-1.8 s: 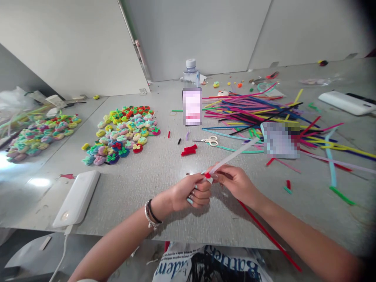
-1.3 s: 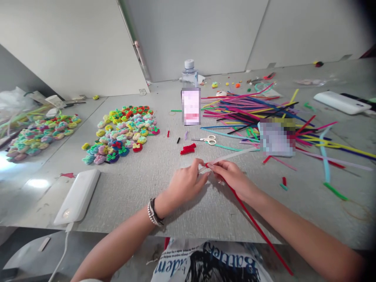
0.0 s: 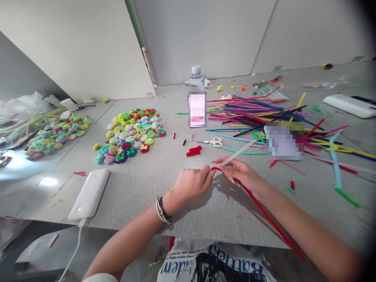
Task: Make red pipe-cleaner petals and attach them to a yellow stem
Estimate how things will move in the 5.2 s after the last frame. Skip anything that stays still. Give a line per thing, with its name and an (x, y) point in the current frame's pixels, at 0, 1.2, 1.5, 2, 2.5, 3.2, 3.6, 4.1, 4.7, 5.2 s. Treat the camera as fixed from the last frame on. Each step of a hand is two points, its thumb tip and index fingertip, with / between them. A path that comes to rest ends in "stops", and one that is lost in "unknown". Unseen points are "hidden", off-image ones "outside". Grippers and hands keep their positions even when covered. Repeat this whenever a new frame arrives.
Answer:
red pipe cleaner: (258, 205) (256, 212) (256, 209) (254, 210) (255, 207) (255, 207) (256, 204) (259, 206) (216, 172) (217, 174)
translucent white plastic stick: (230, 157) (234, 167) (236, 169) (235, 161) (236, 167) (238, 167) (237, 160) (232, 159) (233, 161) (230, 160)
left hand: (213, 174)/(209, 181) (212, 182)/(200, 186) (215, 182)/(204, 187) (215, 176)/(209, 172) (210, 174)/(208, 174) (211, 175)/(211, 173) (217, 174)/(215, 184) (214, 171)/(217, 186) (216, 173)/(210, 186) (213, 172)/(204, 187)
right hand: (219, 166)/(213, 164) (213, 179)/(212, 177) (213, 182)/(212, 180) (214, 168)/(219, 177) (215, 169)/(214, 173) (221, 172)/(215, 171) (220, 171)/(214, 169) (218, 168)/(214, 170) (215, 167)/(220, 178) (214, 169)/(215, 176)

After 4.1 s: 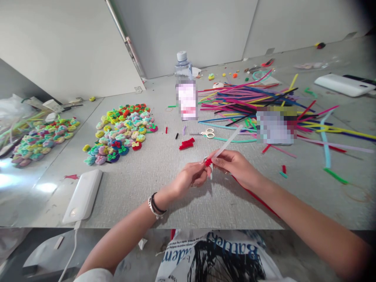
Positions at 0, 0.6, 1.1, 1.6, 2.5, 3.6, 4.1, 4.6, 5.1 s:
red pipe cleaner: (249, 193) (207, 163) (209, 165) (209, 163) (202, 166) (205, 159) (207, 161) (208, 160) (207, 158)
left hand: (205, 162)/(209, 177) (208, 164)/(203, 177) (205, 164)/(197, 179) (203, 162)/(195, 178) (202, 167)/(192, 174) (203, 163)/(206, 167) (204, 160)/(203, 173) (206, 164)/(208, 164) (206, 161)/(207, 165)
right hand: (209, 159)/(205, 161) (206, 158)/(212, 168) (205, 160)/(207, 167) (208, 160)/(205, 158) (205, 165)/(200, 161) (210, 158)/(205, 156) (208, 159)/(202, 158) (207, 156)/(212, 162) (211, 156)/(205, 154)

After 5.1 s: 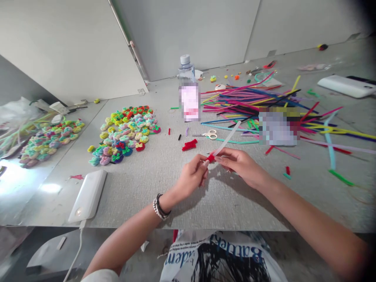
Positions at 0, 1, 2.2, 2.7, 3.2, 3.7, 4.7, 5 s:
translucent white plastic stick: (222, 146) (226, 145) (229, 146) (226, 147) (231, 151) (226, 149) stops
left hand: (209, 161)/(210, 166) (209, 163)/(210, 178) (215, 165)/(217, 173) (207, 158)/(211, 174) (212, 165)/(214, 167) (210, 163)/(215, 176) (211, 168)/(209, 173) (211, 164)/(213, 177)
right hand: (214, 157)/(209, 155) (215, 159)/(210, 159) (216, 155)/(218, 160) (218, 155)/(211, 154) (215, 156)/(217, 163) (215, 157)/(214, 160) stops

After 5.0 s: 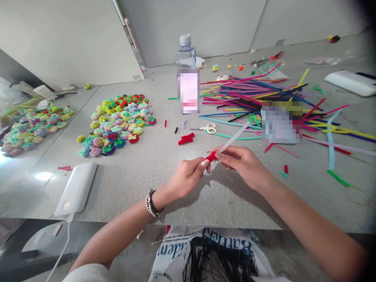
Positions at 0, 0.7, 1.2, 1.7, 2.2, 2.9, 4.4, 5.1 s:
red pipe cleaner: (211, 157) (211, 156) (209, 161) (208, 157) (209, 158) (206, 159) (211, 164) (207, 165)
translucent white plastic stick: (226, 145) (227, 144) (227, 150) (224, 147) (231, 152) (222, 145) (218, 146) (219, 151)
left hand: (208, 161)/(208, 174) (207, 159)/(213, 174) (208, 166)/(205, 165) (205, 165)/(203, 162) (202, 160)/(206, 163) (210, 162)/(205, 163) (209, 163)/(218, 181) (205, 162)/(205, 181)
right hand: (214, 154)/(209, 154) (215, 156)/(211, 153) (211, 159)/(209, 160) (211, 154)/(207, 155) (211, 156)/(212, 161) (210, 155)/(210, 157) (213, 155)/(209, 160) (214, 164)/(209, 160)

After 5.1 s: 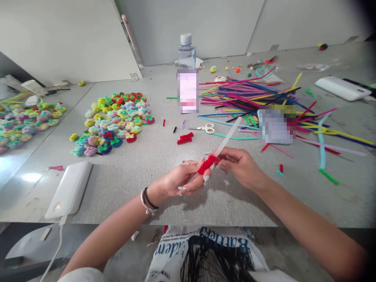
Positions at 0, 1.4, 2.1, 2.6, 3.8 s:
red pipe cleaner: (207, 164) (207, 161) (211, 165) (209, 165) (209, 177)
translucent white plastic stick: (219, 150) (223, 145) (222, 147) (226, 150) (223, 163)
left hand: (206, 160)/(206, 179) (215, 165)/(211, 165) (211, 165)/(208, 180) (210, 160)/(209, 172) (215, 177)/(204, 188)
right hand: (214, 163)/(209, 158) (211, 156)/(211, 159) (213, 160)/(210, 162) (213, 159)/(218, 164) (216, 169)/(220, 178)

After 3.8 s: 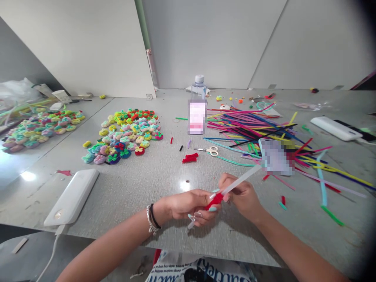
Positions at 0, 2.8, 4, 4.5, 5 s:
red pipe cleaner: (214, 201) (195, 175) (186, 165) stops
translucent white plastic stick: (228, 189) (343, 123) (228, 156) (249, 140) (221, 155)
left hand: (220, 202)/(209, 212) (201, 179)/(193, 178) (190, 168)/(188, 165) (192, 170)/(190, 164) (193, 171)/(190, 165)
right hand: (222, 194)/(224, 203) (340, 156)/(337, 162) (260, 160)/(260, 158) (260, 159)/(257, 151) (238, 167)/(232, 164)

